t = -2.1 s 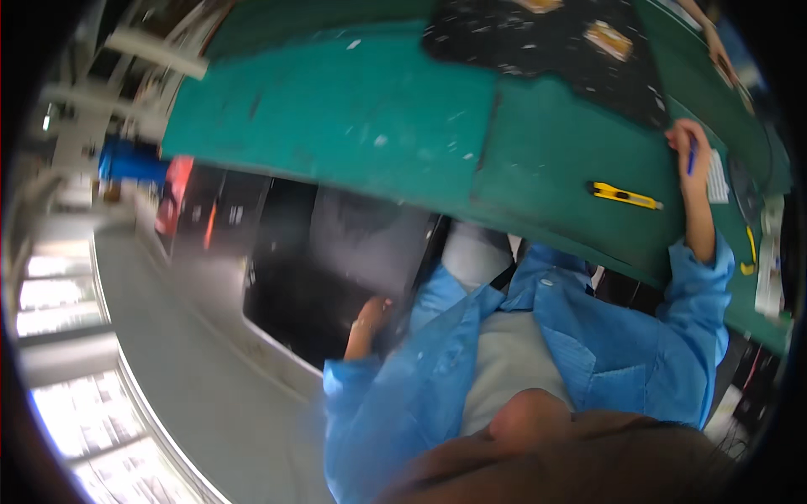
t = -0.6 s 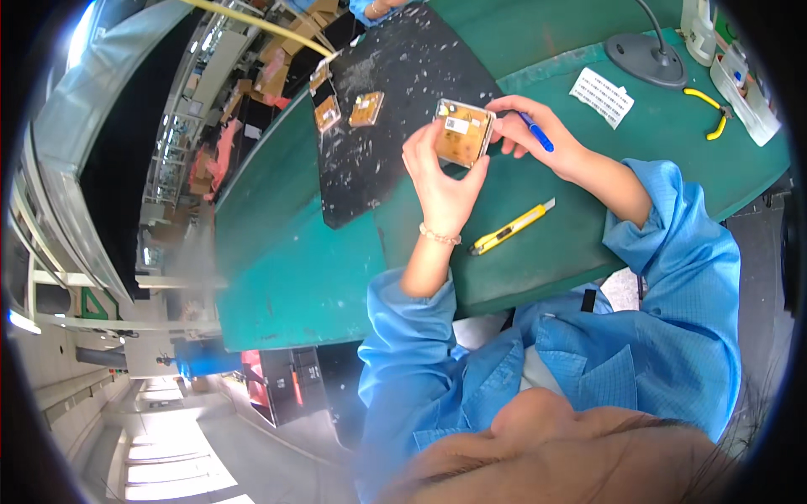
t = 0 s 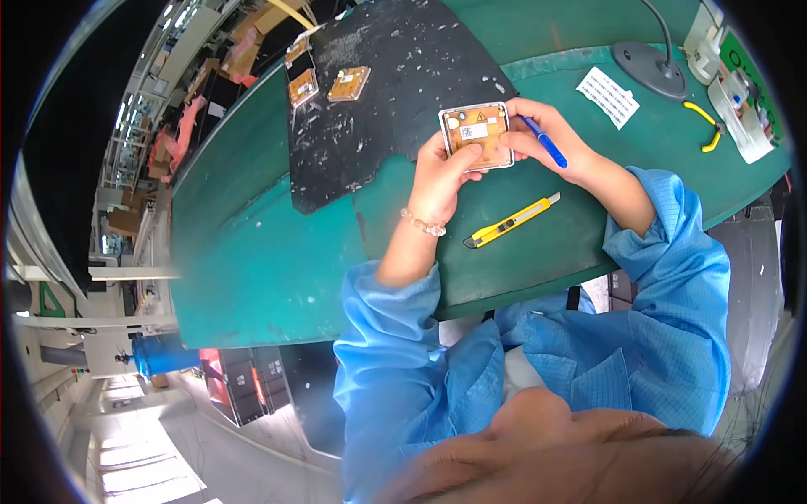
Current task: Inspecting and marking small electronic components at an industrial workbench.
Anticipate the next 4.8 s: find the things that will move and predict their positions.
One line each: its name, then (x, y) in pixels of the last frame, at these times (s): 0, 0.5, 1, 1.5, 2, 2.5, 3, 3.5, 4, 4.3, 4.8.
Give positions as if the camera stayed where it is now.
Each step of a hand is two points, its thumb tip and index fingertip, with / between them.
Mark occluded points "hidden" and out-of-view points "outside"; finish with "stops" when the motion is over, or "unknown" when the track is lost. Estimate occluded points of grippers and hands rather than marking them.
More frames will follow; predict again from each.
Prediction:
blue marker pen: (545, 142) (553, 134) (548, 134) (561, 128) (558, 130) (576, 137) (569, 141) (601, 117) (538, 155) (551, 149) (563, 167)
square black-faced module with orange circuit board: (477, 137) (468, 139) (467, 141) (480, 146) (487, 148) (518, 169) (519, 167) (521, 166) (496, 146) (509, 117) (520, 124)
left hand: (477, 147)/(475, 130) (480, 155)/(471, 134) (478, 153)/(468, 135) (489, 160)/(482, 142) (498, 164)/(491, 144) (526, 184)/(518, 160) unknown
right hand: (503, 134)/(492, 125) (511, 131)/(510, 134) (507, 131)/(520, 140) (515, 119)/(525, 134) (512, 119)/(521, 134) (517, 126)/(536, 134) (513, 131)/(534, 139) (571, 88)/(538, 81) (525, 175)/(494, 98) (521, 163)/(509, 72) (513, 170)/(503, 73)

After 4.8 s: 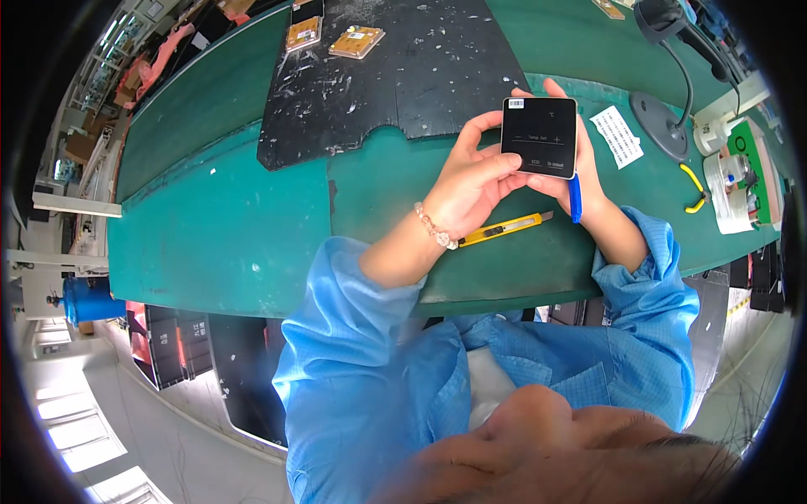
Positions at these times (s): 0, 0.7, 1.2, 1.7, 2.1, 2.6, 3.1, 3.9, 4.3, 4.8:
blue marker pen: (575, 192) (569, 186) (554, 189) (548, 194) (563, 196) (546, 182) (542, 174) (551, 175) (594, 152) (590, 163)
square black-faced module with orange circuit board: (538, 136) (529, 145) (515, 150) (512, 155) (525, 152) (516, 146) (507, 155) (500, 157) (549, 63) (601, 41)
left hand: (518, 157)/(505, 115) (527, 168)/(513, 122) (531, 169)/(514, 124) (526, 155)/(518, 125) (499, 143)/(487, 110) (499, 146)/(488, 121) (501, 145)/(501, 133) (491, 146)/(495, 134) (550, 57)/(555, 54) (607, 34)/(600, 27)
right hand: (526, 180)/(541, 82) (521, 194)/(541, 95) (506, 199)/(526, 107) (497, 199)/(523, 115) (513, 203)/(537, 109) (509, 192)/(531, 90) (516, 186)/(523, 105) (520, 193)/(530, 106) (566, 144)/(601, 87) (566, 143)/(586, 106)

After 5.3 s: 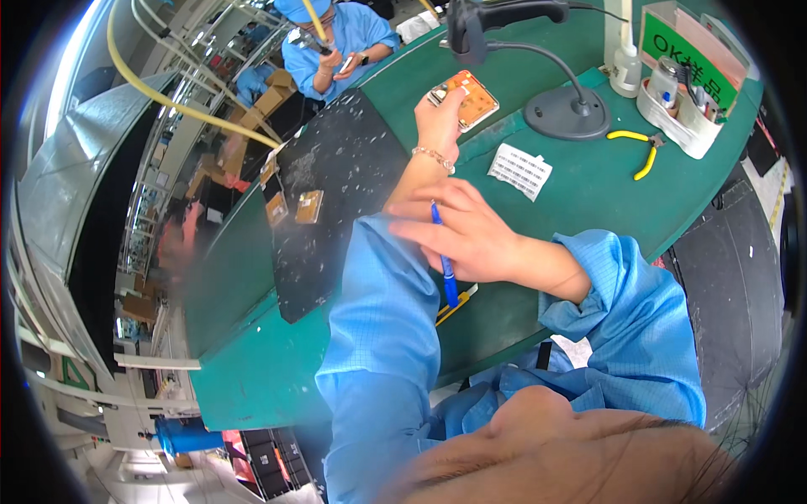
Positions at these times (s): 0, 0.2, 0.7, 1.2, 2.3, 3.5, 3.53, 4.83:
blue marker pen: (445, 256) (443, 258) (457, 243) (467, 233) (463, 247) (455, 229) (457, 228) (463, 214)
square black-faced module with orange circuit board: (463, 101) (419, 154) (268, 446) (399, 397) hidden hidden hidden hidden
square black-faced module with orange circuit board: (309, 207) (309, 207) (309, 207) (309, 207) (309, 207) (414, 213) (411, 215) (415, 241)
left hand: (457, 91)/(454, 86) (415, 144)/(416, 138) (263, 446)/(258, 433) (391, 402)/(391, 397) (245, 405)/(243, 403) (414, 244)/(375, 220) (407, 247)/(373, 224) (413, 250)/(411, 242)
right hand: (429, 245)/(396, 230) (432, 243)/(398, 235) (450, 229)/(425, 218) (454, 217)/(426, 214) (456, 226)/(442, 229) (420, 226)/(412, 207) (422, 228)/(415, 212) (428, 226)/(450, 237)

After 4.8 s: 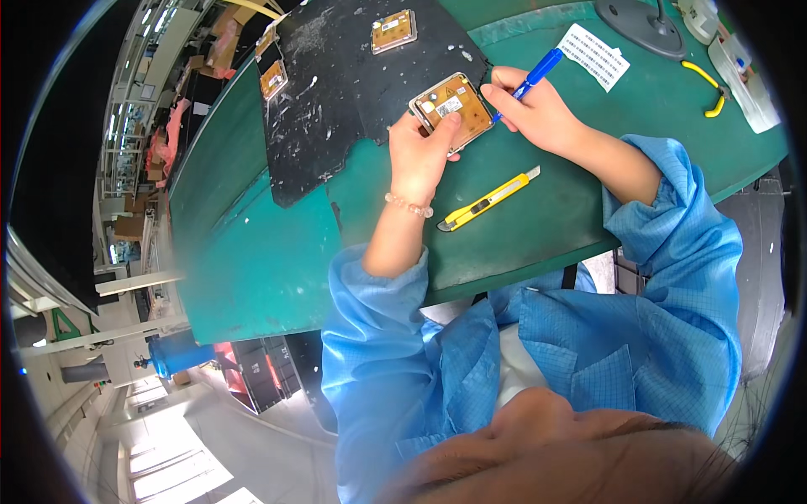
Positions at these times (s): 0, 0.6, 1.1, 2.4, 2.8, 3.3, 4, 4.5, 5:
blue marker pen: (530, 82) (527, 85) (540, 83) (555, 92) (553, 93) (582, 84) (525, 116) (534, 117) (539, 121)
square black-faced module with orange circuit board: (451, 111) (450, 114) (460, 119) (508, 143) (507, 142) (499, 135) (483, 97) stops
left hand: (456, 117)/(451, 108) (454, 116)/(450, 109) (465, 122)/(460, 115) (514, 147)/(506, 136) (514, 148)/(505, 137) (504, 140)/(501, 123) (442, 107)/(468, 92) (466, 124)/(449, 83) (469, 126)/(453, 88)
right hand: (482, 88)/(508, 106) (482, 90)/(505, 107) (486, 81)/(505, 101) (485, 93)/(514, 103) (483, 93)/(516, 102) (521, 60)/(504, 39) (494, 140)/(462, 45) (483, 144)/(466, 40) (488, 148)/(472, 41)

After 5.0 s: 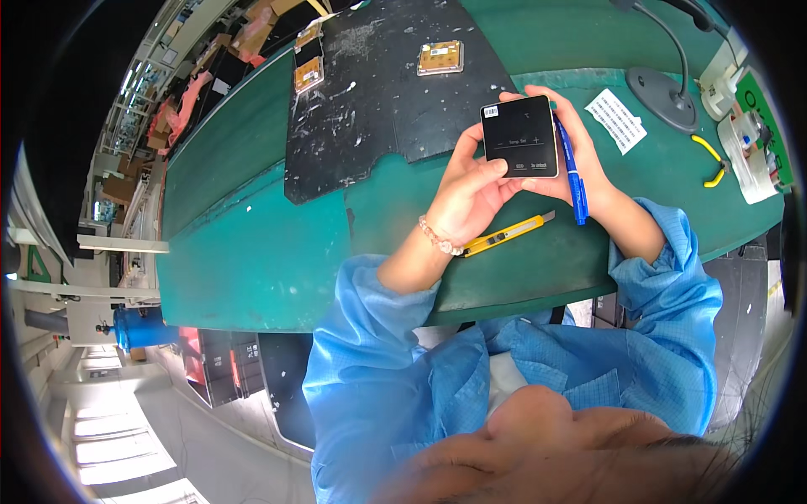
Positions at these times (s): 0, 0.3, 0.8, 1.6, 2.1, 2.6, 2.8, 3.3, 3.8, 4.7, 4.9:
blue marker pen: (570, 170) (563, 172) (554, 183) (559, 189) (561, 193) (550, 177) (553, 169) (549, 191) (542, 186) (564, 186) (565, 169)
square black-faced module with orange circuit board: (520, 137) (511, 140) (509, 149) (511, 154) (528, 159) (515, 153) (502, 152) (499, 160) (494, 164) (560, 40) (580, 32)
left hand: (506, 162)/(495, 124) (513, 169)/(505, 122) (525, 181)/(507, 122) (508, 157)/(511, 129) (510, 163)/(513, 137) (481, 138)/(514, 128) (490, 151)/(493, 126) (482, 149)/(492, 131) (465, 141)/(480, 126) (562, 25)/(555, 23) (584, 18)/(575, 14)
right hand: (521, 186)/(527, 87) (516, 189)/(520, 89) (510, 195)/(514, 103) (513, 194)/(516, 108) (514, 201)/(520, 101) (515, 194)/(514, 98) (519, 191)/(521, 91) (509, 198)/(504, 107) (504, 197)/(513, 100) (536, 175)/(553, 117) (539, 166)/(550, 114)

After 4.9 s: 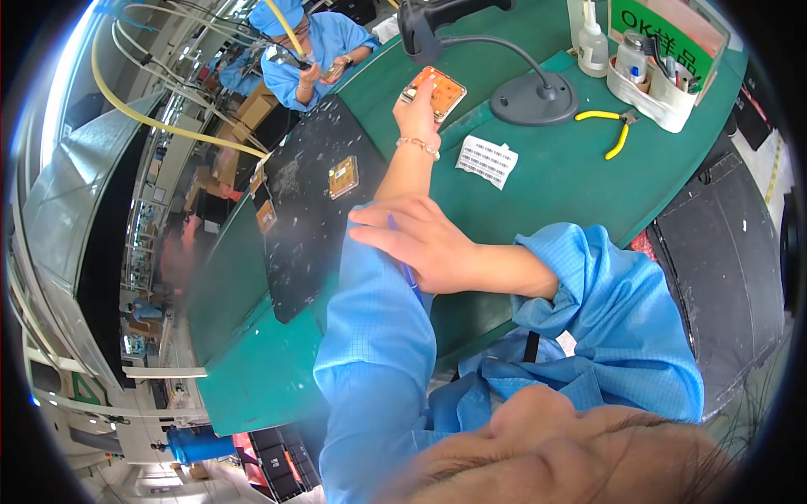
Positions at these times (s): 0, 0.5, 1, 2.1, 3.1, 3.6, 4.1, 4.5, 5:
blue marker pen: (402, 255) (404, 254) (438, 272) (480, 182) (486, 176) (479, 222) (449, 239) (432, 231) (429, 209)
square black-faced module with orange circuit board: (432, 94) (427, 91) (349, 193) (403, 386) (404, 361) hidden hidden hidden hidden
square module with orange circuit board: (343, 176) (343, 176) (343, 176) (343, 176) (343, 176) (343, 176) (343, 176) (341, 176) (379, 199)
left hand: (428, 81)/(423, 80) (423, 76)/(417, 75) (344, 187)/(343, 182) (393, 386)/(397, 382) (404, 370)/(405, 376) (386, 410)/(395, 412) (263, 376)/(273, 379) (351, 181)/(321, 171) (396, 214)/(350, 182)
right hand: (392, 257)/(357, 234) (391, 255)/(360, 235) (414, 251)/(396, 257) (462, 176)/(453, 182) (469, 169)/(457, 177) (451, 201)/(450, 208) (435, 222)/(423, 228) (416, 222)/(404, 224) (396, 218)/(393, 203)

